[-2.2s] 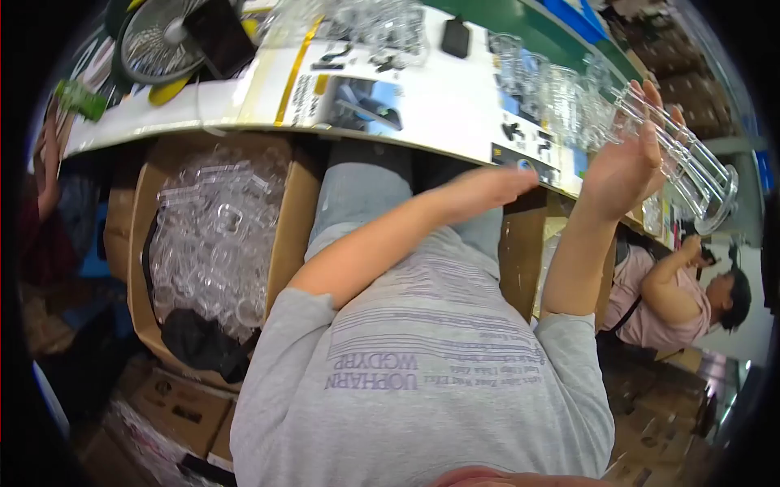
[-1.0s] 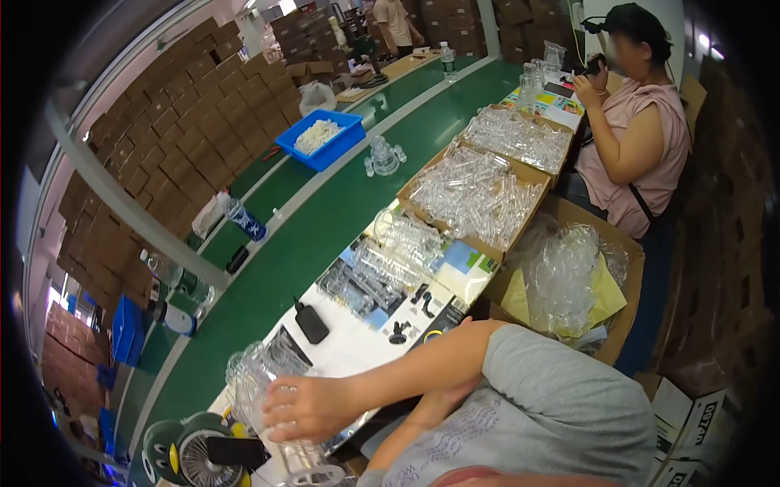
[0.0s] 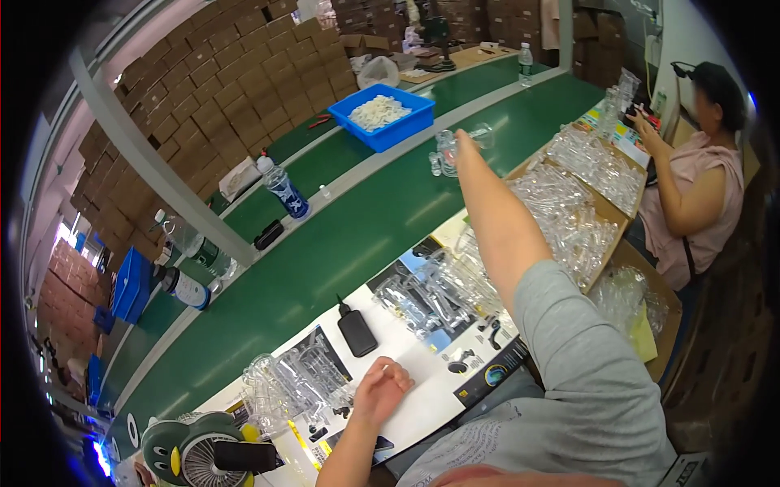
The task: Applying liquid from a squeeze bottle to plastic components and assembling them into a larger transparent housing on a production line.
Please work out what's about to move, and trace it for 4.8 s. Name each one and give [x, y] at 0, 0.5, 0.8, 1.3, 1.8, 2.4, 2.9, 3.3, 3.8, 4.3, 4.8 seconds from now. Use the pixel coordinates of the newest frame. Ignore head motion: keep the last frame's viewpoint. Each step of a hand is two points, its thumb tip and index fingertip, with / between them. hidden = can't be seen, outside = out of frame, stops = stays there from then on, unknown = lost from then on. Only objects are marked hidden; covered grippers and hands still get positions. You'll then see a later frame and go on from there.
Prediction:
clear plastic tube with flared rim: [469, 142] [467, 137] [407, 125] [354, 366] [374, 393] [366, 360] [374, 374] [378, 375] [375, 377] [374, 376] [361, 378]
large transparent housing with side arms: [444, 156] [444, 148] [373, 98] [311, 329] [320, 348] [274, 367] [288, 372] [291, 374] [293, 373] [293, 373] [289, 381]
left hand: [379, 371]/[392, 364] [388, 370]/[399, 363] [385, 368]/[393, 354] [289, 373]/[315, 346] [299, 366]/[312, 337] [238, 387]/[253, 352] [251, 394]/[255, 352] [261, 398]/[258, 350] [264, 394]/[260, 346] [268, 396]/[261, 348] [286, 409]/[260, 365]
right hand: [455, 128]/[454, 135] [456, 123]/[453, 129] [400, 98]/[391, 103] [356, 373]/[344, 345] [377, 392]/[350, 379] [374, 381]/[358, 357] [376, 386]/[360, 378] [379, 389]/[364, 382] [376, 390]/[363, 383] [375, 389]/[362, 380] [377, 402]/[355, 369]

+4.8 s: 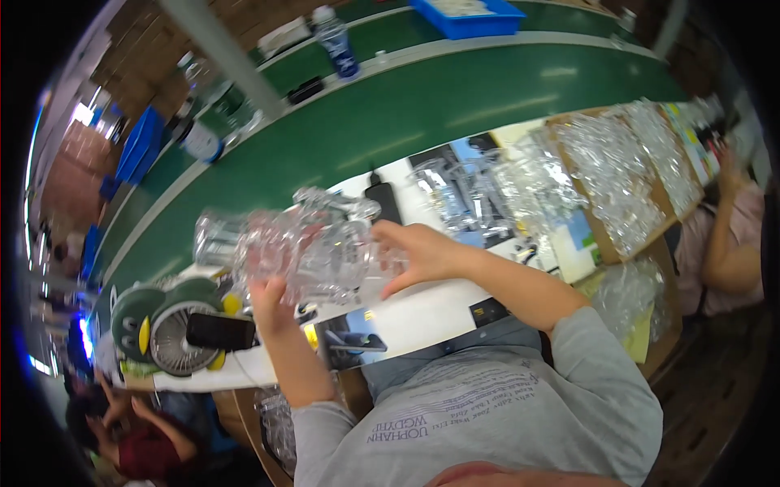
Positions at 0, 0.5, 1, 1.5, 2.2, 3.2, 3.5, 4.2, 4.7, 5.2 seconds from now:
clear plastic tube with flared rim: [375, 261] [365, 263] [356, 258] [355, 258] hidden [266, 175] [268, 179] [244, 192] stops
large transparent housing with side arms: [290, 248] [315, 289] [346, 315] [333, 313] [387, 297] [316, 138] [316, 140] [301, 157] stops
left hand: [280, 281]/[261, 222] [301, 385]/[274, 268] [384, 447]/[338, 384] [389, 427]/[305, 311] [434, 378]/[353, 259] [347, 147]/[345, 115] [344, 147]/[339, 119] [339, 191]/[334, 168] [317, 245]/[278, 221] [331, 239]/[297, 204]
right hand: [386, 293]/[370, 248] [383, 290]/[370, 253] [375, 303]/[371, 263] [371, 300]/[366, 256] [373, 284]/[375, 242] [385, 249]/[378, 249] [385, 246]/[377, 245] [384, 251]/[367, 229] [383, 250]/[366, 224] [380, 226]/[373, 212]

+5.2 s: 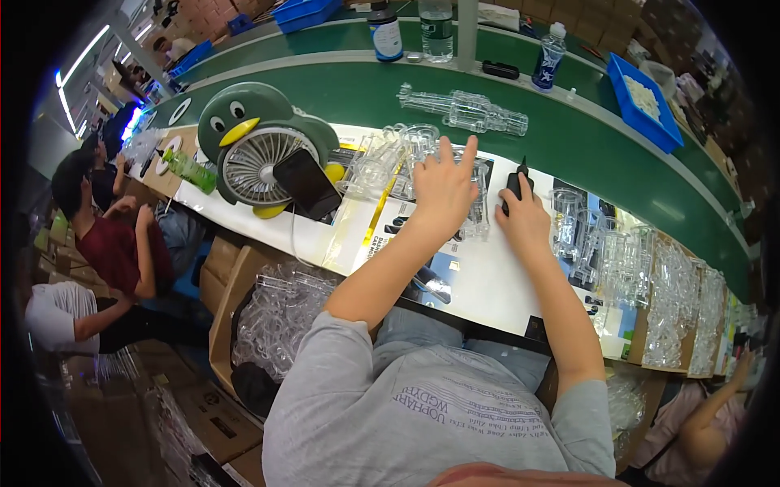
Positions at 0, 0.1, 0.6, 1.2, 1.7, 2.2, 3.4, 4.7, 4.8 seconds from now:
black squeeze bottle with nozzle: [517, 190] [517, 190] [547, 175] [606, 195] [604, 216] [599, 226] [610, 230] stops
clear plastic tube with flared rim: [477, 202] [477, 202] [475, 183] [517, 227] [504, 231] [493, 216] [504, 237] stops
left hand: [469, 187]/[469, 140] [469, 188]/[471, 141] [475, 176]/[479, 134] [516, 227]/[530, 190] [516, 239]/[520, 205] [507, 241]/[506, 191] [517, 263]/[512, 204] [516, 267]/[516, 209] [516, 266]/[517, 210]
right hand: [501, 209]/[503, 194] [507, 207]/[508, 193] [544, 179]/[548, 169] [618, 201]/[620, 190] [618, 209]/[612, 191] [619, 215]/[603, 192] [619, 221]/[618, 206] stops

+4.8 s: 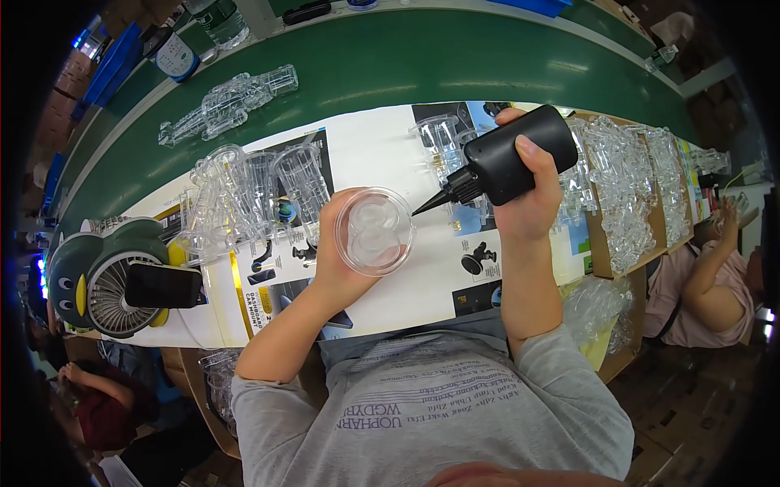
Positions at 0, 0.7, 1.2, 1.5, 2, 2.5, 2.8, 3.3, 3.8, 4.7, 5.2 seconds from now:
black squeeze bottle with nozzle: [514, 156] [518, 156] [526, 157] [524, 159] [528, 160] [531, 161] [533, 163] [530, 166] [531, 163] stops
clear plastic tube with flared rim: [374, 231] [379, 236] [382, 238] [383, 238] [388, 240] [395, 244] [399, 245] [394, 246] [392, 242] [386, 225] [384, 221]
left hand: [402, 255]/[363, 194] [403, 254]/[372, 199] [405, 258]/[376, 200] [405, 256]/[379, 200] [408, 258]/[384, 202] [409, 259]/[396, 205] [409, 260]/[401, 207] [405, 262]/[388, 207] [405, 260]/[395, 211] [393, 248]/[367, 203] [382, 237]/[367, 187]

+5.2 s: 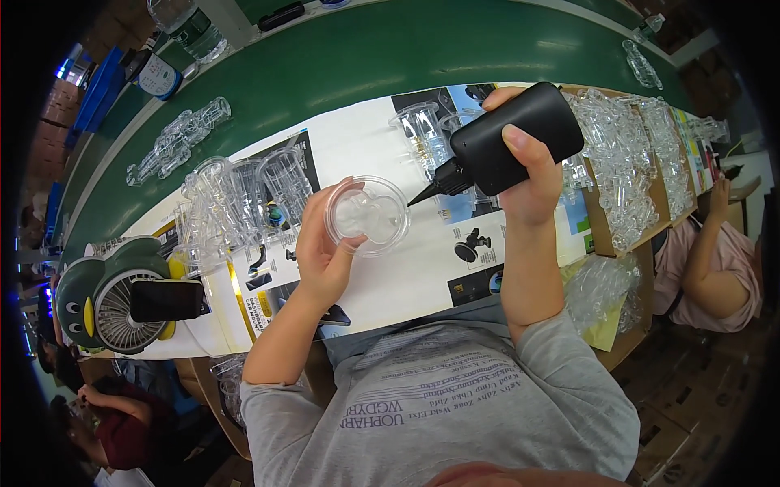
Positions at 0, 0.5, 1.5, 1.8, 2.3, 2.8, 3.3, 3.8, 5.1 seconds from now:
clear plastic tube with flared rim: [367, 217] [368, 218] [379, 231] [388, 237] [385, 242] [392, 242] [402, 245] [391, 253] [398, 266]
left hand: [366, 233]/[347, 185] [357, 231]/[346, 187] [367, 243]/[364, 197] [377, 249]/[377, 204] [369, 250]/[376, 207] [382, 248]/[394, 203] [387, 248]/[405, 207] [368, 262]/[389, 215] [375, 269]/[400, 230]
right hand: [511, 132]/[500, 101] [512, 135]/[497, 101] [513, 132]/[499, 99] [512, 128]/[501, 99] [508, 133]/[496, 99] [532, 131]/[515, 96] [533, 133]/[516, 97] [509, 137]/[496, 104] [506, 150]/[492, 113]

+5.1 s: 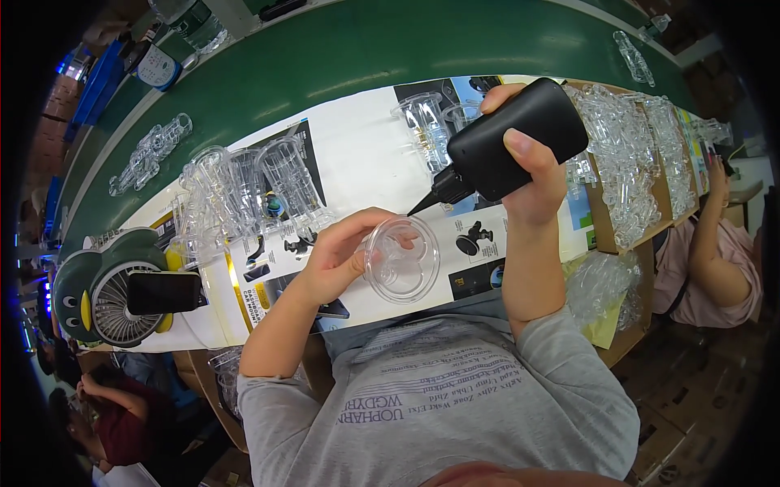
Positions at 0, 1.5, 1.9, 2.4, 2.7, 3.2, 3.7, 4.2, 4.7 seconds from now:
black squeeze bottle with nozzle: [512, 142] [501, 151] [500, 153] [500, 160] [497, 163] [494, 168] [494, 173] [494, 164] [496, 137]
left hand: [376, 260]/[402, 221] [390, 264]/[407, 235] [391, 263]/[409, 229] [391, 263]/[411, 231] [393, 264]/[410, 231] [393, 263]/[414, 236] [393, 265]/[413, 236] [392, 264]/[416, 236] [395, 264]/[412, 230]
right hand: [513, 140]/[499, 102] [500, 153]/[481, 113] [498, 155]/[479, 119] [502, 169]/[480, 122] [500, 174]/[477, 127] [496, 181]/[472, 135] [497, 186]/[469, 138] [504, 170]/[476, 124] [524, 118]/[495, 82]

